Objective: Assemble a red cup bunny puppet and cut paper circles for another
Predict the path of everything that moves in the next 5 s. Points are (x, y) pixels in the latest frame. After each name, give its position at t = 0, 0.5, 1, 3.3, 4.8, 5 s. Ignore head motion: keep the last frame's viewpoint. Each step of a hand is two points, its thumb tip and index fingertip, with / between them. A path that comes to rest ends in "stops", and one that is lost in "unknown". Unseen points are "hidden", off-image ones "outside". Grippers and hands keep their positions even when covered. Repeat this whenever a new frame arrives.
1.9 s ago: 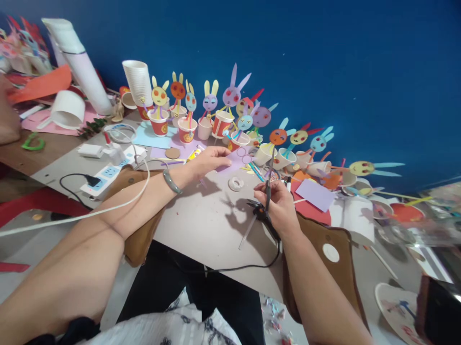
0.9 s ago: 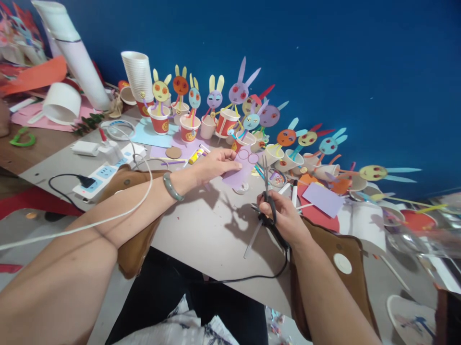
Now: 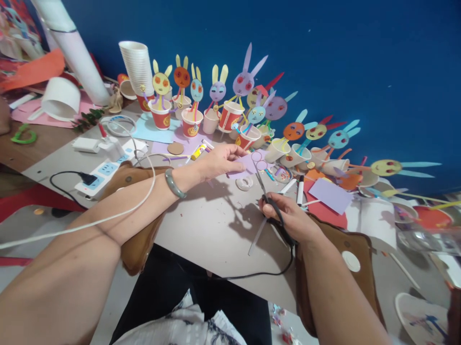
black-handled scissors: (265, 194) (264, 191) (262, 190) (261, 208) (297, 190) (301, 189)
purple paper with drawn circles: (248, 164) (249, 167) (248, 168) (231, 177) (260, 199) (261, 200)
left hand: (246, 169)/(247, 157) (247, 172)/(249, 158) (246, 173)/(250, 160) (239, 169)/(236, 172) (255, 199)/(253, 200) (255, 199)/(252, 198)
right hand: (257, 205)/(265, 209) (259, 201)/(265, 211) (259, 201)/(264, 212) (258, 220)/(274, 218) (267, 197)/(278, 204) (270, 194)/(280, 202)

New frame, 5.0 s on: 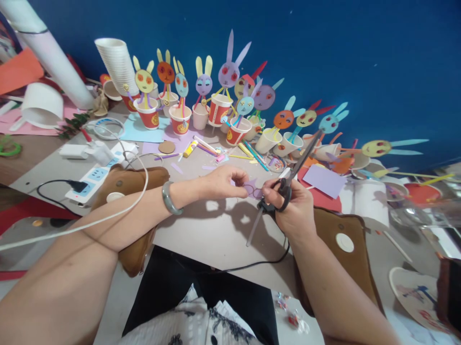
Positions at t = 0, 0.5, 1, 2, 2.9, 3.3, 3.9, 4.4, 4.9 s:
black-handled scissors: (292, 177) (258, 184) (249, 187) (249, 186) (248, 185) (245, 186) (269, 184) (260, 183) (243, 197)
purple paper with drawn circles: (254, 192) (239, 150) (244, 161) (244, 164) (241, 163) (237, 165) (227, 162) (230, 181) (224, 154)
small purple rectangular offcut: hidden (226, 181) (226, 181) (226, 181) (226, 181) (226, 181) (226, 181) (229, 194) (214, 199)
left hand: (248, 191)/(245, 191) (240, 151)/(236, 157) (243, 161)/(238, 166) (244, 164)/(240, 169) (242, 164)/(237, 168) (237, 169)/(234, 171) (229, 168)/(225, 170) (221, 190)/(222, 191) (221, 160)/(216, 162)
right hand: (262, 185)/(273, 192) (245, 194)/(250, 200) (239, 197)/(247, 206) (241, 195)/(247, 207) (239, 195)/(248, 208) (237, 193)/(248, 209) (251, 185)/(263, 190) (247, 191)/(250, 181) (237, 204)/(238, 194)

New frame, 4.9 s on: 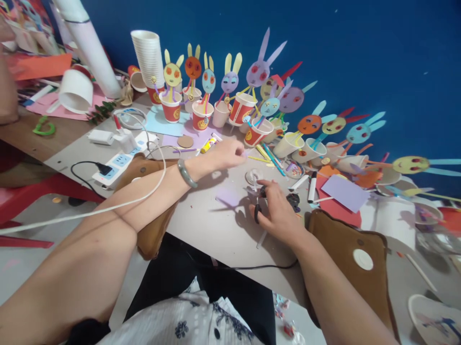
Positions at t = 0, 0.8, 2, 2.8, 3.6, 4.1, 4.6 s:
black-handled scissors: (258, 199) (227, 243) (215, 243) (205, 228) (228, 235) (230, 249) (232, 248)
purple paper with drawn circles: (245, 153) (242, 118) (184, 143) hidden hidden hidden hidden
small purple rectangular offcut: (228, 197) (228, 197) (228, 197) (203, 205) (245, 221) stops
brown hand-warmer pad: (149, 205) (149, 205) (149, 205) (157, 199) stops
left hand: (240, 160)/(235, 160) (242, 122)/(241, 128) (187, 145)/(185, 148) (201, 145)/(204, 144) (203, 173)/(200, 172) (190, 163)/(191, 160) (197, 171)/(193, 169)
right hand: (252, 205)/(253, 196) (242, 248)/(236, 236) (230, 254)/(226, 243) (216, 235)/(209, 222) (241, 247)/(236, 232) (245, 256)/(240, 240) (245, 255)/(242, 240)

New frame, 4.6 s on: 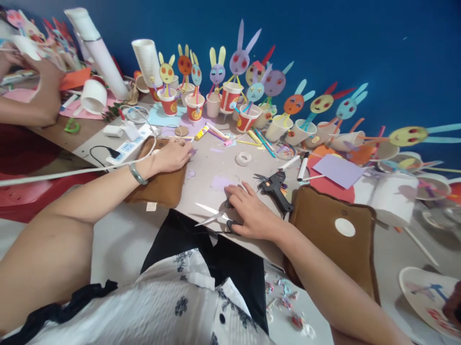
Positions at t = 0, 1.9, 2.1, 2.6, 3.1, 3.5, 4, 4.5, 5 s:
black-handled scissors: (220, 217) (223, 215) (223, 216) (221, 217) (343, 160) (374, 165) outside (338, 153) (330, 158)
purple paper with drawn circles: hidden (165, 140) (158, 134) (208, 156) (213, 153) (243, 127) (225, 120) stops
purple paper sheet: (339, 170) (339, 170) (339, 170) (339, 170) (339, 170) (353, 158) (396, 140) (297, 172) (297, 172)
brown hand-warmer pad: (158, 175) (150, 169) (150, 169) (159, 173) stops
left hand: (190, 154)/(189, 154) (170, 142)/(165, 145) (163, 137)/(158, 140) (208, 160)/(209, 161) (212, 156)/(206, 157) (245, 128)/(239, 132) (227, 122)/(224, 124) stops
right hand: (231, 223)/(228, 210) (233, 222)/(228, 210) (233, 222)/(228, 210) (230, 224)/(226, 209) (336, 168)/(347, 166) (360, 166)/(372, 165) (402, 147)/(446, 157) (325, 161)/(336, 159) (323, 164)/(330, 156)

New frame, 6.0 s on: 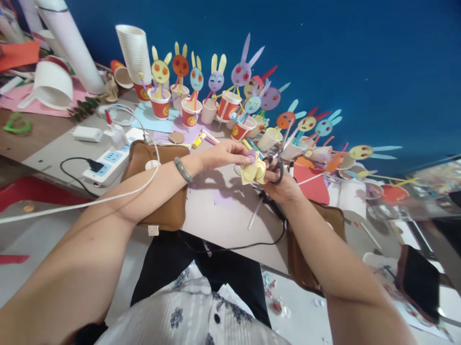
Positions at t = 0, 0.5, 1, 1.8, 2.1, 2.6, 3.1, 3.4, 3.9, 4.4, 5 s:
black-handled scissors: (279, 157) (267, 174) (281, 177) (275, 183) (278, 178) (276, 179) (267, 182) (270, 177) stops
purple paper with drawn circles: (251, 156) (235, 159) (228, 152) (236, 151) (237, 140) (251, 158) (255, 158) (249, 166) (244, 191) (171, 202) (256, 175)
yellow paper scrap with circles: (253, 172) (236, 172) (226, 171) stops
left hand: (257, 163)/(248, 163) (232, 162)/(225, 163) (221, 160)/(220, 159) (239, 153)/(232, 157) (243, 140)/(235, 143) (257, 159)/(248, 160) (262, 159)/(247, 158) (256, 170)/(245, 168) (237, 206)/(236, 206) (171, 203)/(169, 205) (261, 174)/(253, 176)
right hand: (258, 168)/(265, 168) (247, 179)/(261, 176) (263, 175)/(272, 177) (263, 183)/(273, 183) (265, 182)/(276, 187) (261, 183)/(263, 184) (256, 190)/(253, 189) (258, 185)/(258, 188) (258, 182)/(258, 185) (258, 181)/(257, 186) (262, 183)/(257, 187)

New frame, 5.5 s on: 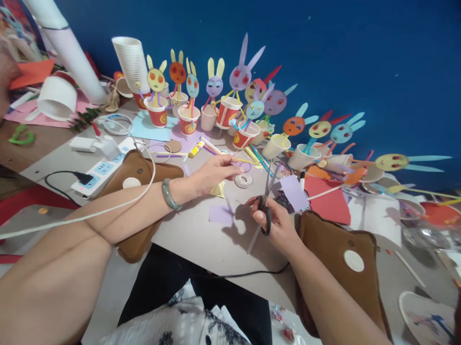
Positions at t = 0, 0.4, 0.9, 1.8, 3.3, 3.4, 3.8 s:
black-handled scissors: (265, 198) (258, 202) stops
purple paper with drawn circles: (244, 167) (246, 177) (248, 182) stops
left hand: (250, 168)/(241, 168) (256, 178)/(242, 180) (258, 183)/(242, 182) (254, 184)/(241, 185) stops
right hand: (251, 209)/(252, 212) (245, 214)/(250, 218) (246, 216)/(248, 223) (244, 214)/(249, 223) (246, 215)/(253, 222) stops

